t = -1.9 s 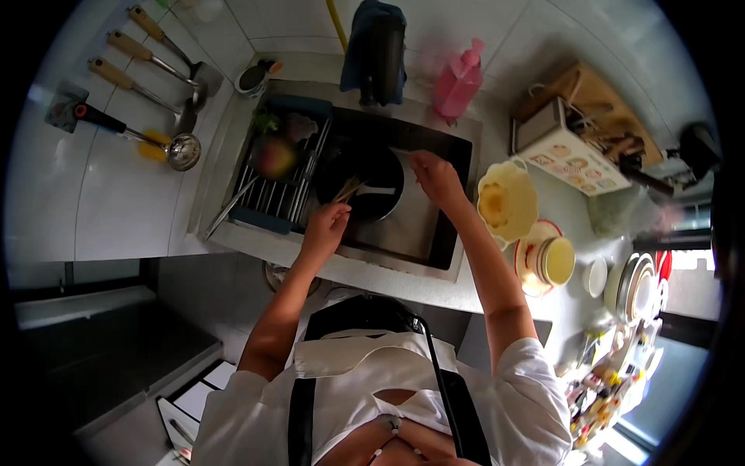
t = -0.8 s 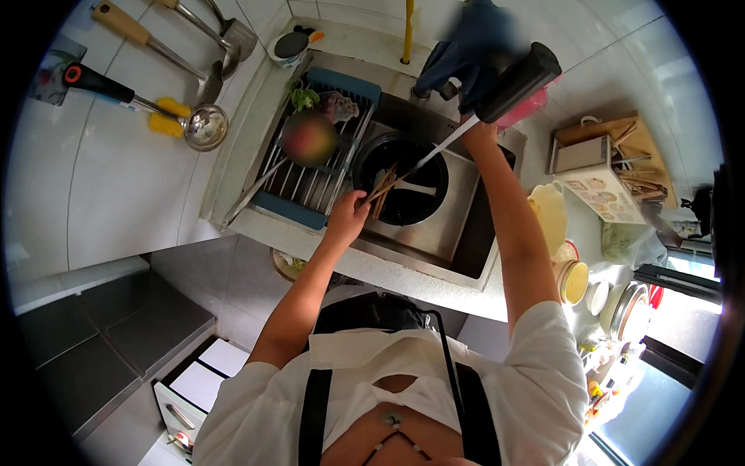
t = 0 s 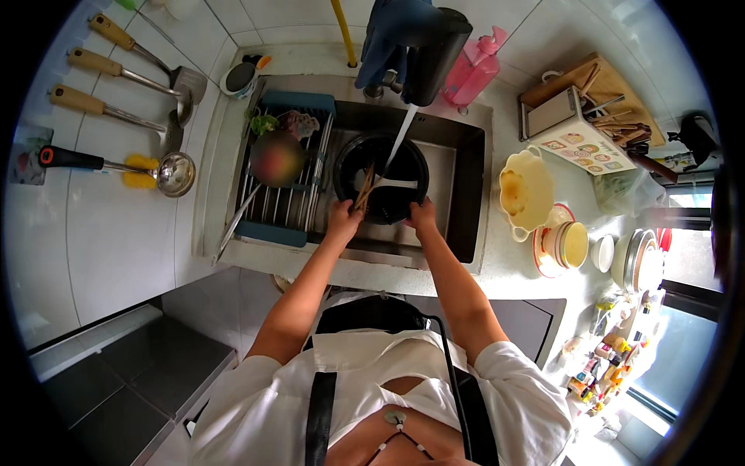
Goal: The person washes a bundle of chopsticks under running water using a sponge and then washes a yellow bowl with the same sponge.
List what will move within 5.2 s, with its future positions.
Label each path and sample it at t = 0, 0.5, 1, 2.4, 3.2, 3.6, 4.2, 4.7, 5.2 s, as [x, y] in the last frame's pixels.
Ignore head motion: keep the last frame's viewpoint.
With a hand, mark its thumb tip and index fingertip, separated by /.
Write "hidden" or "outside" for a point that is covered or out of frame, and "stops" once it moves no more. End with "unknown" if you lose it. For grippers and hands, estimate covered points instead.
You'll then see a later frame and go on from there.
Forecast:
bundle of wooden chopsticks: [365, 189] [372, 189] [379, 180] [436, 160] [421, 158] [414, 162] [351, 183] [280, 199] [261, 223]
yellow sponge: [277, 158] [277, 158] [277, 158] [277, 158] [277, 158] [277, 158] [277, 158] [277, 158] [265, 170]
left hand: [359, 211]/[348, 202] [360, 210]/[351, 201] [341, 218]/[337, 208] [376, 105]/[388, 123] [390, 95]/[401, 113] [378, 107]/[394, 117] [340, 169]/[342, 169] [280, 187]/[281, 187] [265, 215]/[267, 211]
right hand: [409, 203]/[411, 196] [402, 192]/[414, 175] [362, 192]/[375, 190] [477, 176]/[477, 172] [443, 198]/[434, 220] [421, 194]/[435, 190] [385, 209]/[396, 205] [331, 184]/[333, 177] [290, 171]/[282, 154]

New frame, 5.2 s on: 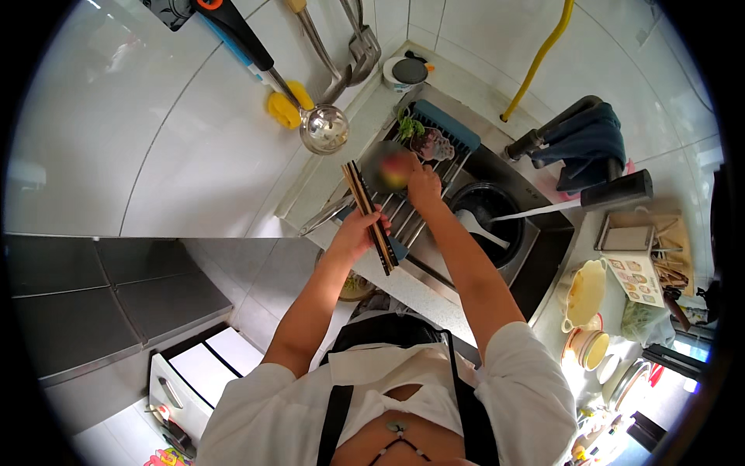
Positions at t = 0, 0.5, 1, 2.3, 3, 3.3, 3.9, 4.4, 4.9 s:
bundle of wooden chopsticks: [369, 217] [456, 216] [527, 245] [500, 226] [512, 216] [510, 214] [496, 231] [496, 221] [502, 225]
yellow sponge: [393, 169] [500, 200] [562, 236] [543, 213] [535, 212] [518, 209] [548, 203] [525, 205] [540, 204]
left hand: [378, 212]/[380, 208] [467, 218]/[467, 218] [536, 245]/[533, 251] [482, 193]/[492, 206] [497, 227]/[492, 225] [498, 224]/[492, 225] [483, 223]/[493, 247] [488, 236]/[478, 231] [485, 243]/[475, 234]
right hand: [412, 181]/[411, 161] [517, 209]/[509, 213] [565, 235]/[559, 233] [552, 204]/[550, 201] [544, 208]/[538, 201] [514, 206]/[522, 200] [559, 194]/[548, 190] [528, 197]/[529, 197] [546, 194]/[541, 188]

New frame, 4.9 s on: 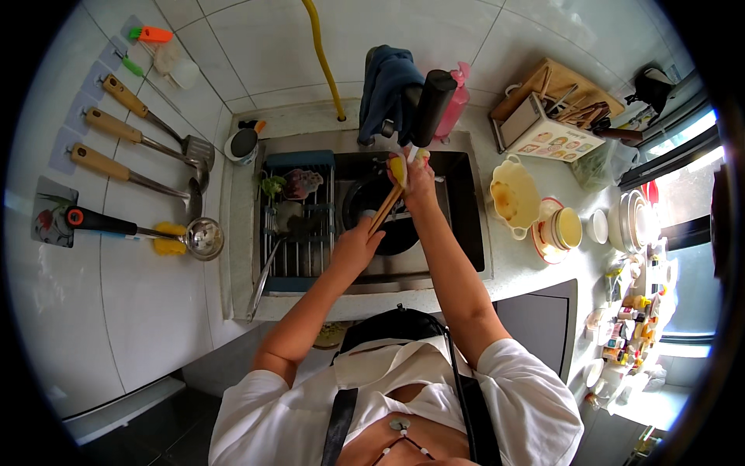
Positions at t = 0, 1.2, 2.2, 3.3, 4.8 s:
yellow sponge: [403, 168] [409, 181] [418, 184] [399, 185] [407, 178]
left hand: [383, 231]/[370, 231] [381, 219]/[393, 224] [389, 230]/[394, 227] [390, 228]/[390, 236] [380, 239]/[381, 246]
right hand: [407, 153]/[401, 152] [435, 167]/[404, 161] [433, 173]/[411, 164] [391, 179]/[392, 174] [414, 150]/[406, 163]

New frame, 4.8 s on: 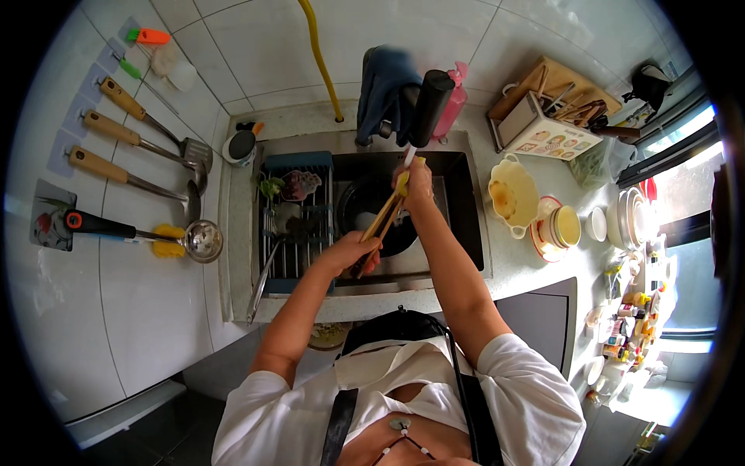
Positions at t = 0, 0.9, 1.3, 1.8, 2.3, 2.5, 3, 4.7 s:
yellow sponge: [405, 178] [404, 181] [402, 176] [402, 174] [397, 186] [390, 183] [395, 181] [399, 186]
left hand: [379, 240]/[380, 247] [373, 231]/[369, 218] [383, 230]/[388, 233] [383, 225]/[386, 222] [386, 225]/[392, 227] [381, 217]/[390, 221] [388, 222]/[391, 223] [386, 225]/[390, 225]
right hand: [412, 151]/[404, 163] [408, 161]/[406, 161] [404, 153]/[401, 153] [419, 154]/[401, 154] [423, 167]/[399, 169] [412, 172]/[389, 173] [396, 175]/[392, 167] [416, 178]/[394, 173]

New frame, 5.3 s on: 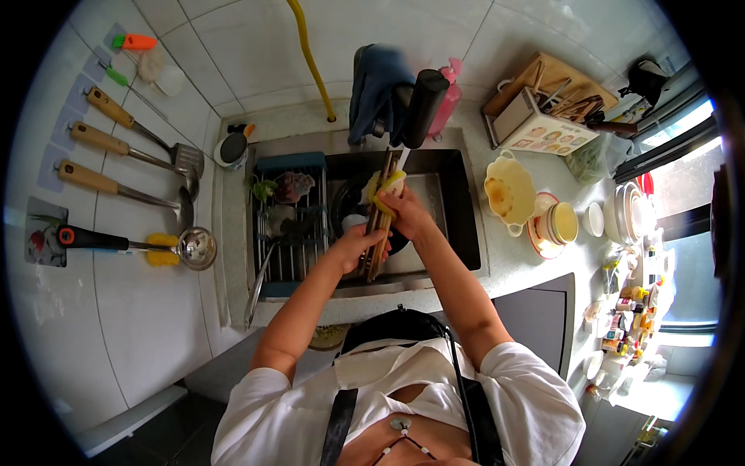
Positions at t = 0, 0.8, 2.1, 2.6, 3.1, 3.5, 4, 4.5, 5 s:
bundle of wooden chopsticks: [380, 214] [374, 210] [380, 207] [380, 208] [378, 205] [380, 207] [389, 207] [384, 207] [365, 204]
yellow sponge: [385, 190] [398, 167] [409, 171] [407, 176] [388, 181] [386, 179] [409, 156] [403, 159] [413, 167]
left hand: [383, 229]/[388, 234] [372, 227]/[372, 233] [379, 226]/[379, 232] [384, 219]/[385, 228] [384, 216]/[385, 225] [387, 212]/[389, 226] [393, 217]/[389, 230] [384, 219]/[380, 233] [362, 226]/[361, 237]
right hand: [382, 191]/[381, 180] [389, 161]/[395, 157] [417, 146]/[403, 152] [427, 158]/[405, 157] [392, 172]/[393, 165] [382, 191]/[387, 172] [398, 155]/[402, 145] [400, 157]/[398, 148] [409, 157]/[417, 157]

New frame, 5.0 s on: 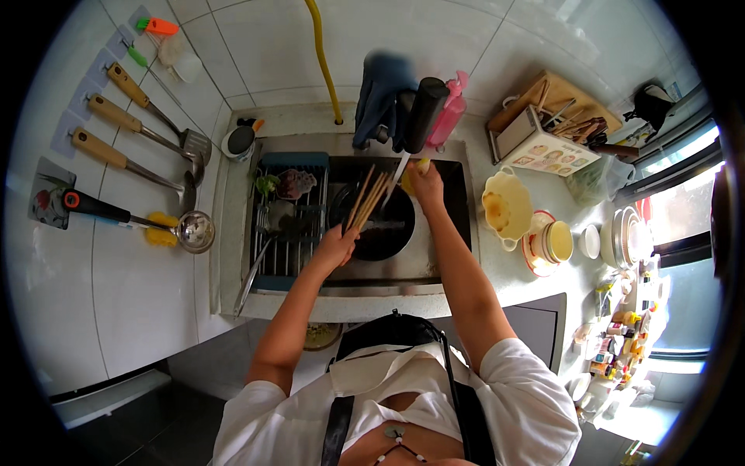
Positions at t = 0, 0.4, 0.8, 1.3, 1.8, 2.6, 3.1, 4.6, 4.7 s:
bundle of wooden chopsticks: [363, 206] [337, 202] [338, 192] [349, 189] [352, 183] [361, 171] [411, 185] [429, 199] [431, 200]
yellow sponge: [413, 176] [406, 207] hidden hidden hidden [387, 209] stops
left hand: [358, 227]/[356, 239] [344, 201]/[349, 206] [350, 193]/[355, 192] [364, 186]/[360, 182] [377, 182]/[371, 177] [338, 154]/[340, 144] [360, 149]/[387, 145] [379, 145]/[387, 165] [379, 145]/[385, 165]
right hand: [410, 165]/[418, 166] [400, 195]/[404, 187] [394, 204]/[386, 204] [389, 210]/[388, 205] [399, 202]/[398, 195] [412, 183]/[408, 180] [450, 202]/[447, 209] [462, 207]/[463, 207] [454, 217]/[462, 205]

